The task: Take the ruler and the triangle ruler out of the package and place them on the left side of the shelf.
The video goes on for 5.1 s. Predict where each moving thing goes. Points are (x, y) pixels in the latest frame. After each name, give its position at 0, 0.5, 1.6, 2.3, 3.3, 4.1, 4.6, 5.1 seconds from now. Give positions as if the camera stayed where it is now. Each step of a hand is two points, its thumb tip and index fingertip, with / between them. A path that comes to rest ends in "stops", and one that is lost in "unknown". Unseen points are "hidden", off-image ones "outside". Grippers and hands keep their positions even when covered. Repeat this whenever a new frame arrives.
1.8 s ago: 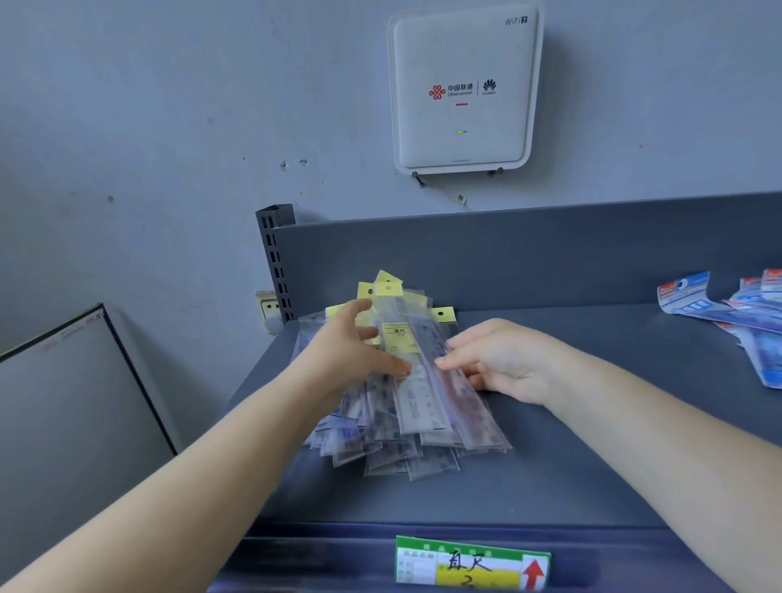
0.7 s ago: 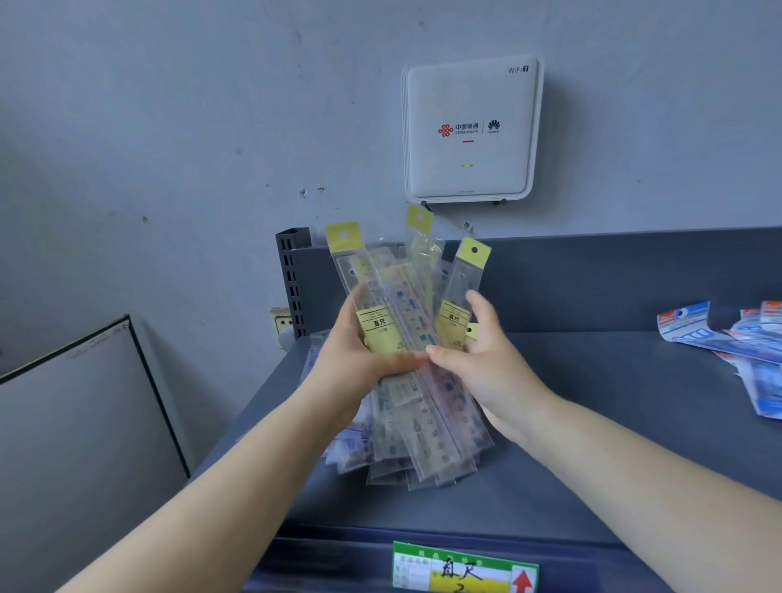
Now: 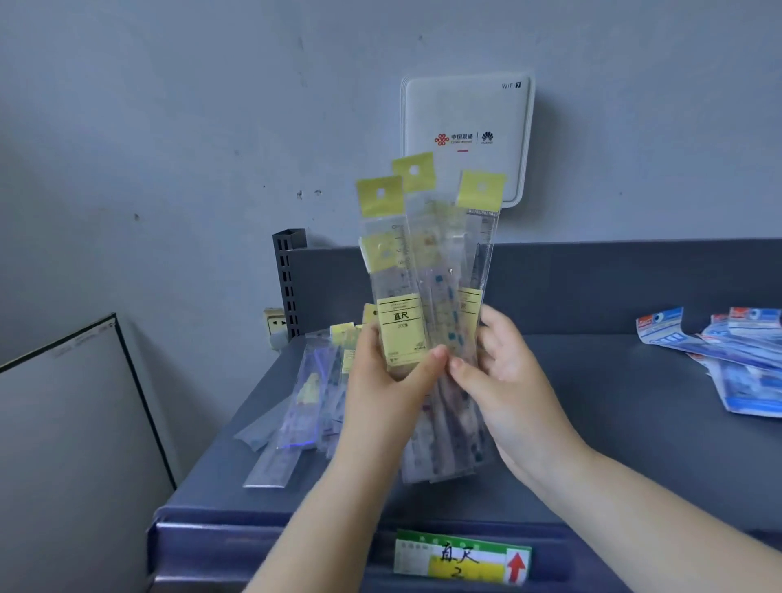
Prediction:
bunch of packaged rulers: (428, 320) (447, 371) (472, 368) (478, 365) (482, 367) (474, 369) (473, 364) (459, 360)
clear ruler in clear sleeve: hidden (533, 430) (700, 422) hidden hidden hidden hidden hidden
purple ruler in clear sleeve: hidden (477, 384) (517, 376) (676, 411) (701, 447) hidden hidden hidden
purple ruler in clear sleeve: hidden hidden hidden (536, 380) (658, 356) (711, 416) stops
ruler in yellow-label sleeve: hidden hidden hidden hidden (533, 386) (519, 388) (561, 345) (617, 358)
left hand: (443, 354)/(422, 321) (466, 401)/(427, 335) (501, 397)/(451, 333) (501, 392)/(455, 331) (509, 395)/(464, 336) (508, 385)/(455, 340) (491, 394)/(433, 322) (478, 382)/(414, 309)
right hand: (443, 356)/(452, 300) (496, 385)/(493, 354) (499, 407)/(512, 372) (666, 425)/(671, 386) (647, 398)/(650, 371) (478, 428)/(510, 386) (528, 385)/(536, 382) (582, 390)/(590, 354)

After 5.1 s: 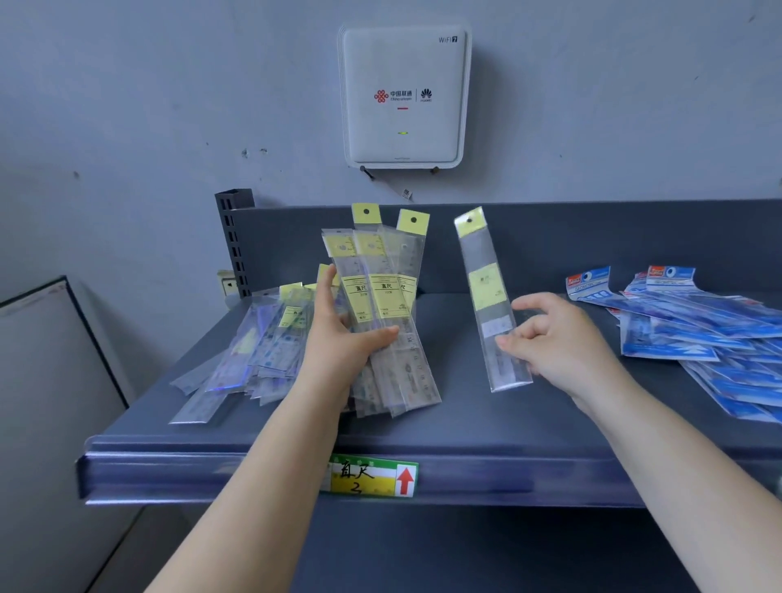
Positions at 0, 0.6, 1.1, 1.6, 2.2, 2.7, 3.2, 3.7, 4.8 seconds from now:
bunch of packaged rulers: (382, 312) (389, 312) (378, 316) (391, 311) (407, 318) (412, 321) (399, 328) (396, 331) (392, 329)
ruler in yellow-label sleeve: (491, 300) (474, 357) (474, 357) hidden hidden hidden hidden hidden hidden
ruler in yellow-label sleeve: (393, 313) (409, 311) (487, 323) (492, 366) (492, 366) (492, 366) (492, 366) (492, 366) hidden
purple ruler in clear sleeve: hidden hidden hidden (404, 315) (477, 284) (578, 357) (575, 357) hidden hidden
ruler in yellow-label sleeve: hidden hidden (364, 315) (374, 314) (403, 319) (416, 321) (398, 314) (495, 307) (487, 365)
purple ruler in clear sleeve: hidden hidden hidden hidden hidden hidden hidden (387, 328) (489, 278)
left hand: (398, 331)/(343, 264) (408, 328)/(356, 264) (395, 322)/(338, 267) (409, 325)/(358, 264) (411, 330)/(377, 262) (417, 330)/(380, 265) (415, 321)/(357, 262) (408, 337)/(345, 269) (400, 335)/(341, 269)
right hand: (493, 337)/(505, 305) (413, 348)/(423, 331) (478, 349)/(492, 327) (407, 348)/(429, 325) (470, 330)/(476, 312) (561, 353)/(583, 337) (403, 352)/(429, 323) (492, 322)/(500, 308) (481, 309)/(492, 289)

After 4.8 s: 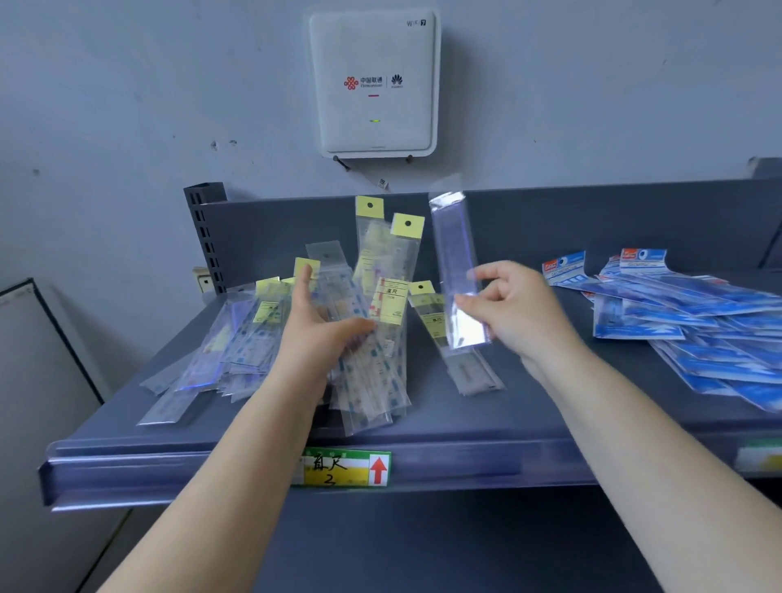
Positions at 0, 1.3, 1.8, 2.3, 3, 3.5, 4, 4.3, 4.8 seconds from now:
bunch of packaged rulers: (367, 320) (373, 320) (361, 315) (367, 313) (378, 305) (375, 293) (414, 290) (433, 289) (430, 286)
purple ruler in clear sleeve: (457, 265) (544, 338) (544, 338) (544, 338) (544, 338) (544, 338) hidden hidden hidden
ruler in yellow-label sleeve: (395, 300) (401, 289) (439, 284) (461, 356) hidden hidden (474, 362) hidden hidden
clear patterned ruler in sleeve: hidden hidden hidden hidden hidden (429, 280) (535, 331) (554, 326) (554, 326)
clear patterned ruler in sleeve: hidden hidden hidden hidden (370, 333) (372, 330) (409, 328) (424, 310) (465, 300)
left hand: (374, 326)/(313, 261) (388, 316)/(321, 258) (373, 313)/(307, 259) (379, 310)/(308, 252) (374, 324)/(324, 260) (379, 316)/(329, 256) (416, 312)/(362, 251) (440, 311)/(386, 253) (439, 321)/(402, 259)
right hand: (453, 296)/(463, 276) (390, 315)/(390, 313) (436, 291)/(425, 282) (412, 302)/(428, 285) (389, 321)/(397, 310) (420, 300)/(424, 292) (543, 314)/(564, 288) (419, 346)/(452, 303) (455, 304)/(455, 310)

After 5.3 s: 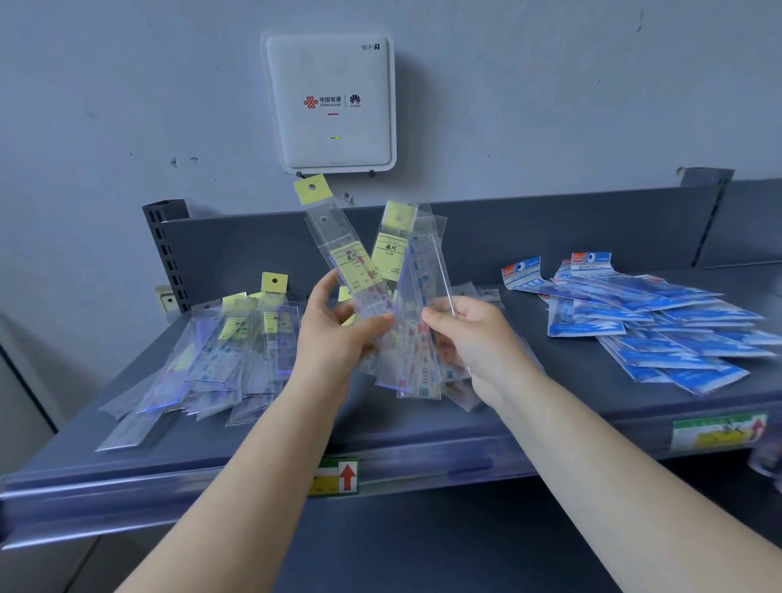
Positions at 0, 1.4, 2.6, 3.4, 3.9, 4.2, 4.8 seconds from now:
bunch of packaged rulers: (376, 293) (381, 285) (396, 287) (356, 338) (332, 348) (332, 348) hidden
clear patterned ruler in sleeve: (428, 303) (528, 332) (528, 332) (528, 332) (528, 332) (528, 332) hidden
ruler in yellow-label sleeve: (354, 267) (361, 270) (383, 271) (426, 343) (416, 353) (416, 353) hidden
left hand: (392, 317)/(353, 270) (390, 324)/(364, 269) (399, 332)/(376, 277) (383, 352)/(374, 324) (340, 327)/(340, 300) (204, 317)/(211, 302) (189, 328)/(200, 311)
right hand: (420, 311)/(420, 311) (401, 324)/(423, 325) (409, 343)/(410, 337) (446, 355)/(446, 332) (383, 342)/(379, 327) (305, 339)/(328, 327) (282, 320)/(305, 312)

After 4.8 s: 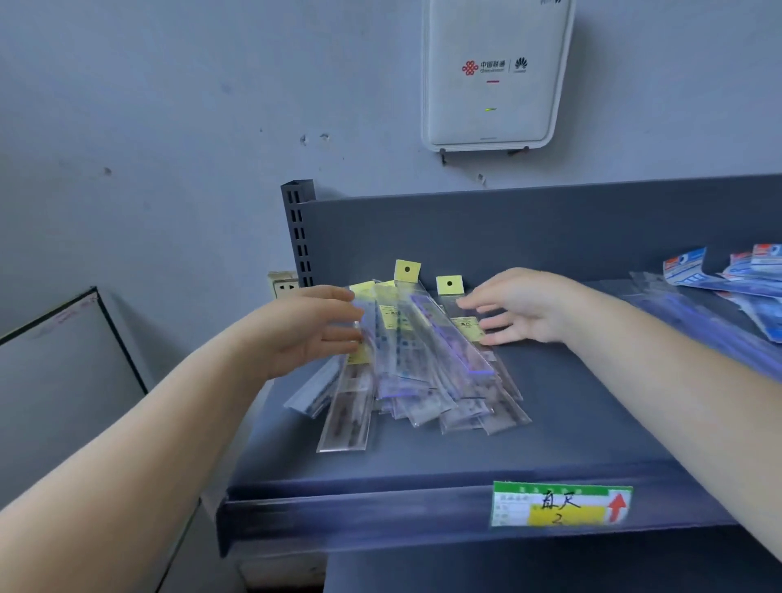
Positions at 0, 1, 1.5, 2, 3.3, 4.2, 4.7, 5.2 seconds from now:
bunch of clear and purple packaged rulers: (440, 348) (471, 338) (499, 287) (574, 273) (665, 311) (558, 315) (632, 307) (688, 305)
purple ruler in clear sleeve: (450, 336) (477, 333) (515, 284) (606, 270) (750, 343) outside outside hidden
ruler in yellow-label sleeve: hidden hidden hidden hidden (627, 303) (608, 345) (637, 354) (675, 364)
clear patterned ruler in sleeve: hidden hidden hidden hidden hidden (575, 321) (665, 335) outside
left hand: (361, 318)/(359, 300) (435, 324)/(414, 301) (480, 282)/(474, 249) (568, 307)/(535, 241) (653, 332)/(568, 248) (552, 337)/(473, 248) (643, 339)/(540, 237) (693, 337)/(575, 235)
right hand: (453, 312)/(464, 304) (456, 327)/(454, 317) (485, 277)/(485, 254) (569, 257)/(571, 240) (727, 316)/(741, 268) (624, 350)/(627, 307) (638, 357)/(638, 322) outside

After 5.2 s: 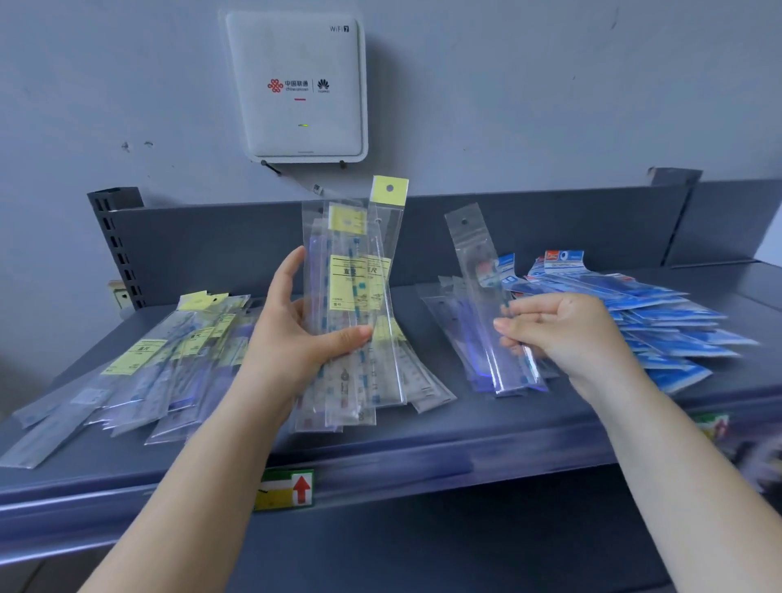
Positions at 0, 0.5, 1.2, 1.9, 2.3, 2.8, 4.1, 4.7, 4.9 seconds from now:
bunch of clear and purple packaged rulers: (348, 308) (361, 309) (367, 307) (350, 310) (292, 302) (317, 309) (403, 294) (373, 288) (342, 291)
clear patterned ruler in sleeve: (491, 300) (485, 318) hidden hidden hidden hidden hidden hidden hidden
clear patterned ruler in sleeve: hidden (376, 312) (502, 312) (495, 332) (495, 332) (495, 332) hidden hidden hidden
ruler in yellow-label sleeve: hidden hidden (373, 307) (362, 305) (393, 320) (377, 356) hidden hidden hidden
clear patterned ruler in sleeve: hidden hidden hidden hidden (285, 312) (312, 319) (502, 332) stops
left hand: (374, 335)/(312, 246) (391, 336)/(325, 247) (395, 328)/(332, 248) (364, 311)/(318, 258) (301, 315)/(250, 263) (324, 317)/(287, 258) (413, 321)/(358, 238) (350, 321)/(332, 263) (336, 331)/(315, 273)
right hand: (494, 326)/(498, 315) (433, 346)/(447, 329) (496, 336)/(510, 327) (355, 361)/(378, 339) (383, 356)/(399, 333) (326, 351)/(343, 331) (506, 340)/(518, 320) (380, 343)/(393, 321) (358, 343)/(364, 324)

